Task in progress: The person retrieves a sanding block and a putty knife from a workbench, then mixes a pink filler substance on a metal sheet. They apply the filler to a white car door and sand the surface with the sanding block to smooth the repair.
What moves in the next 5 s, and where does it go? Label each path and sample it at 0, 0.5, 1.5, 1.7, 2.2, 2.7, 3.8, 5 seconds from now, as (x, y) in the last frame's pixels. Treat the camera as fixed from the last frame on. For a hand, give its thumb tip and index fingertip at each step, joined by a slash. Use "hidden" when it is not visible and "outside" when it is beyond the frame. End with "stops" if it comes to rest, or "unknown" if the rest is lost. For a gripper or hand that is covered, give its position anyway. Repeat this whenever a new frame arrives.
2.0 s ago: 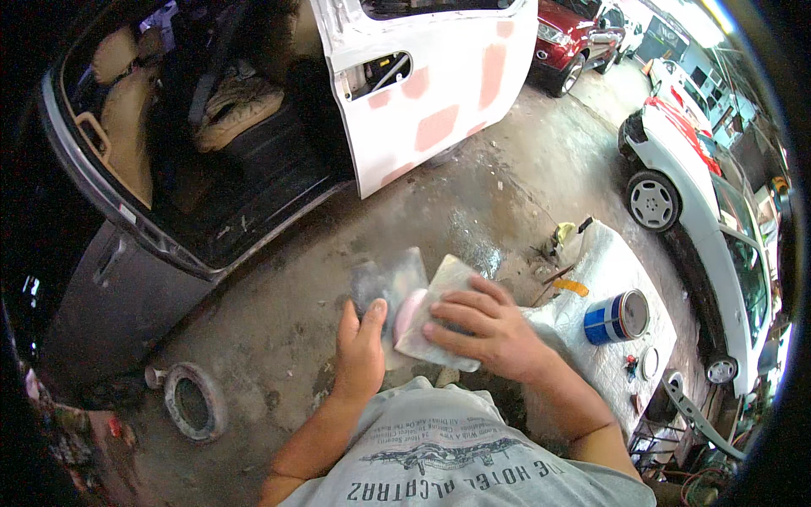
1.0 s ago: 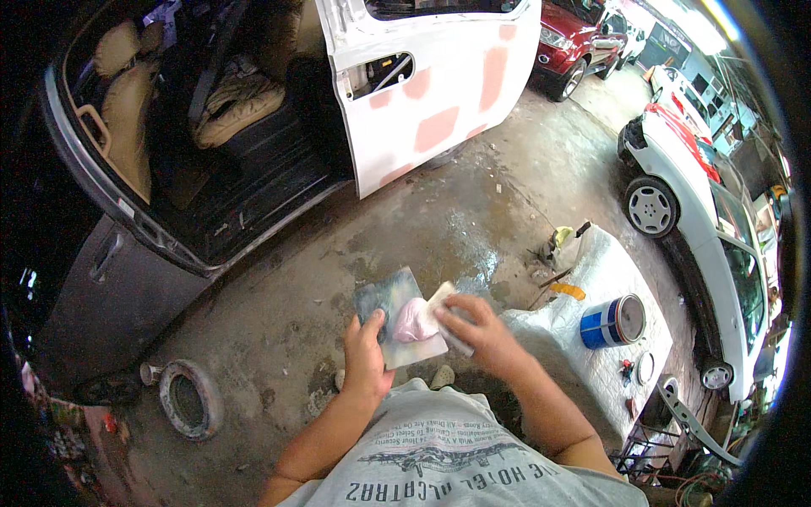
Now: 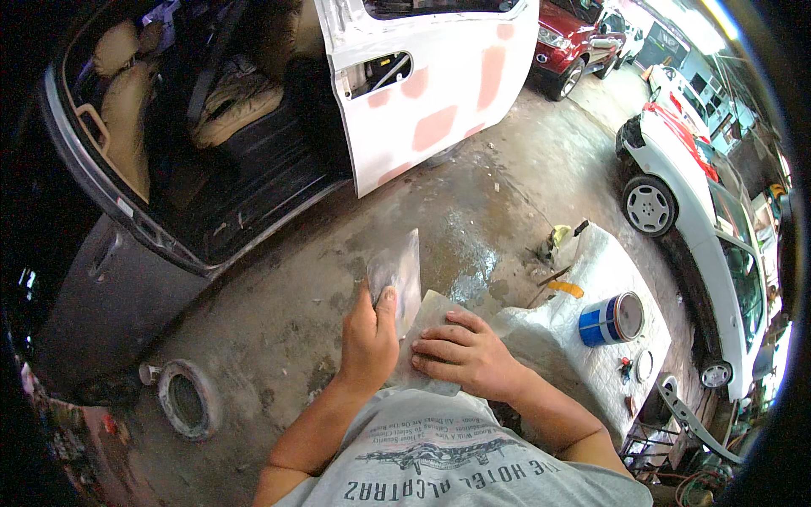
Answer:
dark metal mixing sheet with pink filler: (397, 279) (407, 313) (407, 273) (400, 257) (403, 312) (386, 313) (406, 357) (416, 297)
pale flat rectangular metal spreader: (431, 341) (461, 307) (438, 333) (446, 335) (449, 329) (470, 319) (453, 321) (458, 329)
left hand: (387, 293)/(384, 284) (384, 304)/(387, 295) (398, 290)/(389, 263) (390, 280)/(383, 256) (386, 306)/(389, 297) (350, 301)/(380, 296) (392, 331)/(405, 328) (403, 293)/(404, 282)
right hand: (445, 371)/(421, 358) (470, 326)/(450, 304) (448, 363)/(423, 352) (456, 365)/(435, 349) (448, 354)/(437, 326) (480, 326)/(484, 312) (468, 310)/(470, 304) (452, 353)/(454, 317)

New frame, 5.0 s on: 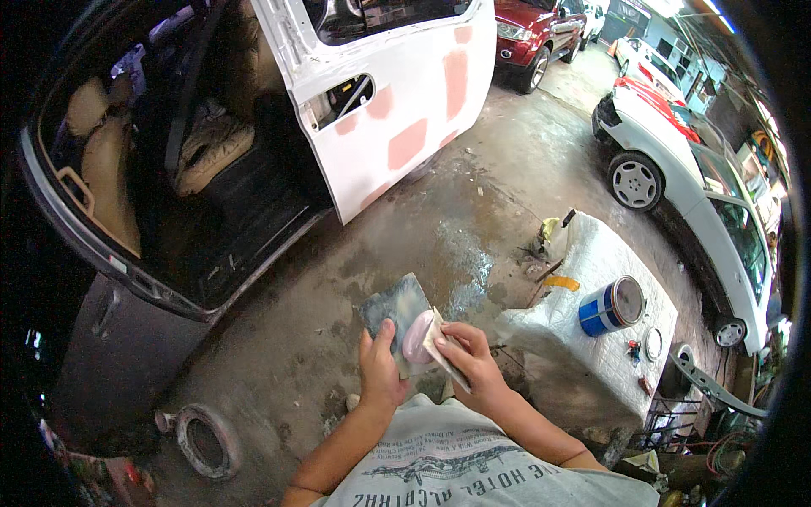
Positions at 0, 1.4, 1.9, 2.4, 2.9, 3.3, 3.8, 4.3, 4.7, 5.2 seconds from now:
dark metal mixing sheet with pink filler: (400, 323) (393, 341) (382, 339) (384, 316) (387, 332) (377, 331) (386, 305) (383, 322) (372, 327) (360, 312)
pale flat rectangular metal spreader: (444, 350) (436, 363) (447, 328) (421, 359) (428, 346) (455, 313) (419, 342) (424, 353) (443, 329) (393, 335)
left hand: (386, 322)/(387, 310) (378, 338)/(381, 329) (365, 340)/(368, 326) (373, 327)/(376, 319) (370, 327)/(374, 320) (359, 324)/(362, 314) (377, 320)/(377, 305) (370, 321)/(374, 311) (355, 326)/(356, 311) (353, 328)/(363, 320)
right hand: (443, 373)/(437, 341) (441, 383)/(424, 362) (460, 363)/(428, 353) (438, 388)/(407, 380) (438, 367)/(417, 348) (458, 347)/(428, 336) (435, 371)/(407, 361) (432, 378)/(411, 361) (458, 352)/(428, 339) (414, 367)/(384, 353)

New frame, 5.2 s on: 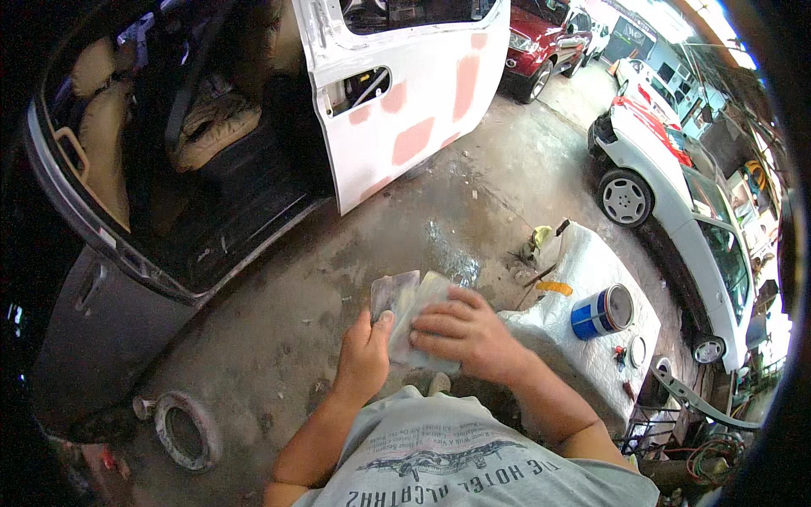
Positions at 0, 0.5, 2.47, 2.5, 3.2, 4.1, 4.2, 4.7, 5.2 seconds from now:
dark metal mixing sheet with pink filler: (393, 298) (321, 286) (243, 304) (242, 301) (263, 248) (467, 140) (473, 138) (492, 95) (485, 39)
pale flat rectangular metal spreader: (427, 322) (385, 349) hidden hidden (426, 271) (534, 166) (537, 155) (545, 101) (513, 50)
left hand: (386, 313)/(393, 306) (307, 296)/(313, 286) (222, 294)/(228, 301) (222, 292)/(227, 300) (234, 236)/(255, 239) (458, 129)/(464, 136) (465, 129)/(469, 134) (484, 87)/(487, 92) (482, 34)/(476, 35)
right hand: (446, 354)/(418, 339) (378, 388)/(357, 360) (410, 309)/(404, 304) (411, 311)/(405, 305) (423, 280)/(425, 270) (551, 170)/(536, 163) (563, 161)/(543, 153) (569, 103)/(552, 99) (507, 57)/(506, 46)

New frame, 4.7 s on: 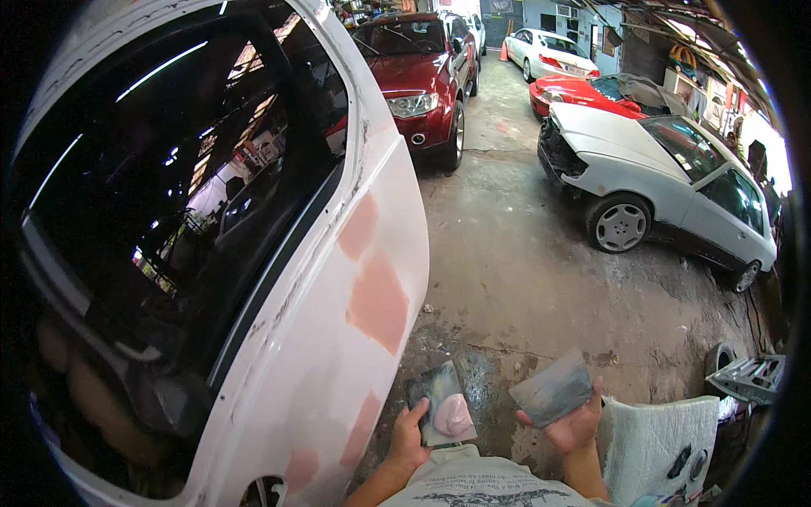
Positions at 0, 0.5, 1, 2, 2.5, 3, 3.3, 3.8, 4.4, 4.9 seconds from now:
dark metal mixing sheet with pink filler: (441, 404) (367, 274) (358, 244) (303, 281) (308, 295) (307, 290) (307, 292) (308, 270) (313, 264) (317, 266)
pale flat rectangular metal spreader: (553, 389) (443, 288) (432, 257) (362, 218) (361, 224) (360, 226) (357, 225) (363, 215) (368, 206) (372, 202)
left hand: (420, 400)/(430, 393) (352, 276)/(345, 267) (346, 244)/(327, 251) (299, 287)/(280, 279) (286, 296)/(284, 293) (286, 291)/(285, 288) (286, 294)/(274, 287) (320, 279)/(289, 265) (319, 276)/(296, 259) (314, 276)/(296, 260)
right hand: (605, 380)/(564, 364) (439, 336)/(423, 297) (447, 279)/(425, 261) (372, 239)/(353, 228) (372, 247)/(351, 235) (369, 250)/(350, 237) (368, 250)/(349, 236) (374, 236)/(354, 225) (378, 225)/(361, 215) (383, 219)/(366, 208)

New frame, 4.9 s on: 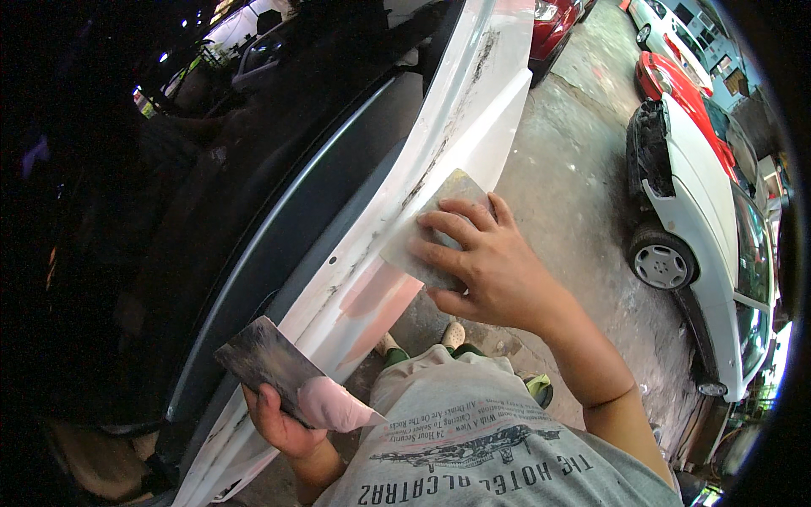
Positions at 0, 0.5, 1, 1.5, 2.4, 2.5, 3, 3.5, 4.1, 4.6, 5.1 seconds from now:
dark metal mixing sheet with pink filler: (295, 379) (300, 380) (301, 381) (308, 377) (321, 382) (327, 379) (373, 376) (391, 375) (404, 362) (396, 373) (401, 378)
pale flat rectangular metal spreader: (440, 233) (453, 223) (462, 212) (469, 196) (469, 201) (468, 196) (514, 179) (502, 132) (498, 128) (501, 129) (506, 118)
left hand: (289, 393)/(257, 372) (283, 399)/(265, 376) (268, 393)/(266, 351) (325, 394)/(276, 384) (303, 397)/(273, 360) (305, 392)/(276, 358) (355, 401)/(329, 363) (370, 390)/(350, 359) (395, 383)/(362, 354) (372, 386)/(354, 357) (375, 389)/(358, 361)
right hand: (445, 286)/(421, 248) (455, 274)/(435, 236) (468, 263)/(444, 224) (478, 248)/(452, 210) (469, 254)/(451, 216) (470, 254)/(452, 216) (510, 225)/(504, 183) (498, 178)/(490, 146) (493, 176)/(488, 145) (496, 171)/(491, 139) (500, 161)/(496, 128)

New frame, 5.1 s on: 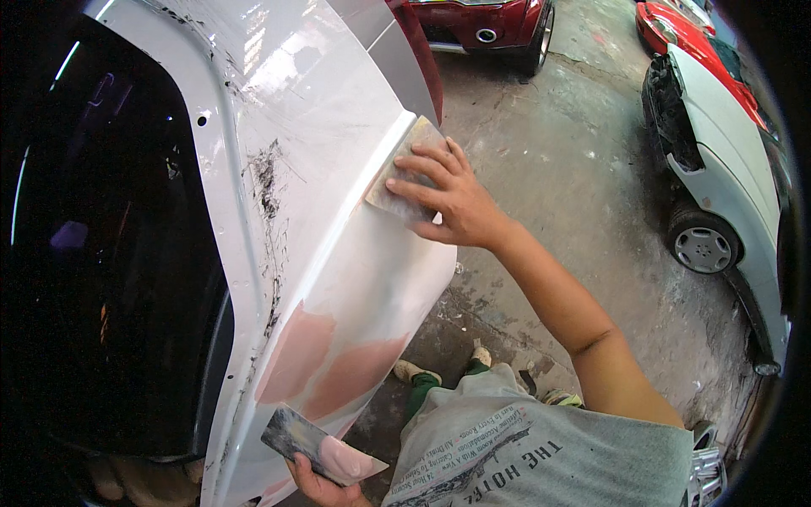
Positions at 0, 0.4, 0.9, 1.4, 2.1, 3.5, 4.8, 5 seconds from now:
dark metal mixing sheet with pink filler: (321, 449) (320, 449) (319, 450) (319, 451) (321, 456) (369, 473) outside (405, 483)
pale flat rectangular metal spreader: (409, 170) (412, 158) (410, 155) (401, 182) (484, 192) (410, 491) (374, 484) (395, 459)
left hand: (289, 457)/(287, 431) (290, 458)/(289, 434) (341, 483)/(283, 447) (288, 460)/(288, 435) (356, 494)/(292, 456) (347, 476)/(352, 460) outside/(376, 499) (393, 484)/(394, 475)
right hand: (417, 223)/(391, 192) (422, 210)/(396, 178) (418, 206)/(396, 172) (408, 231)/(384, 204) (515, 191)/(485, 168) (425, 496)/(402, 495) (396, 459)/(397, 428) (362, 405)/(369, 374)

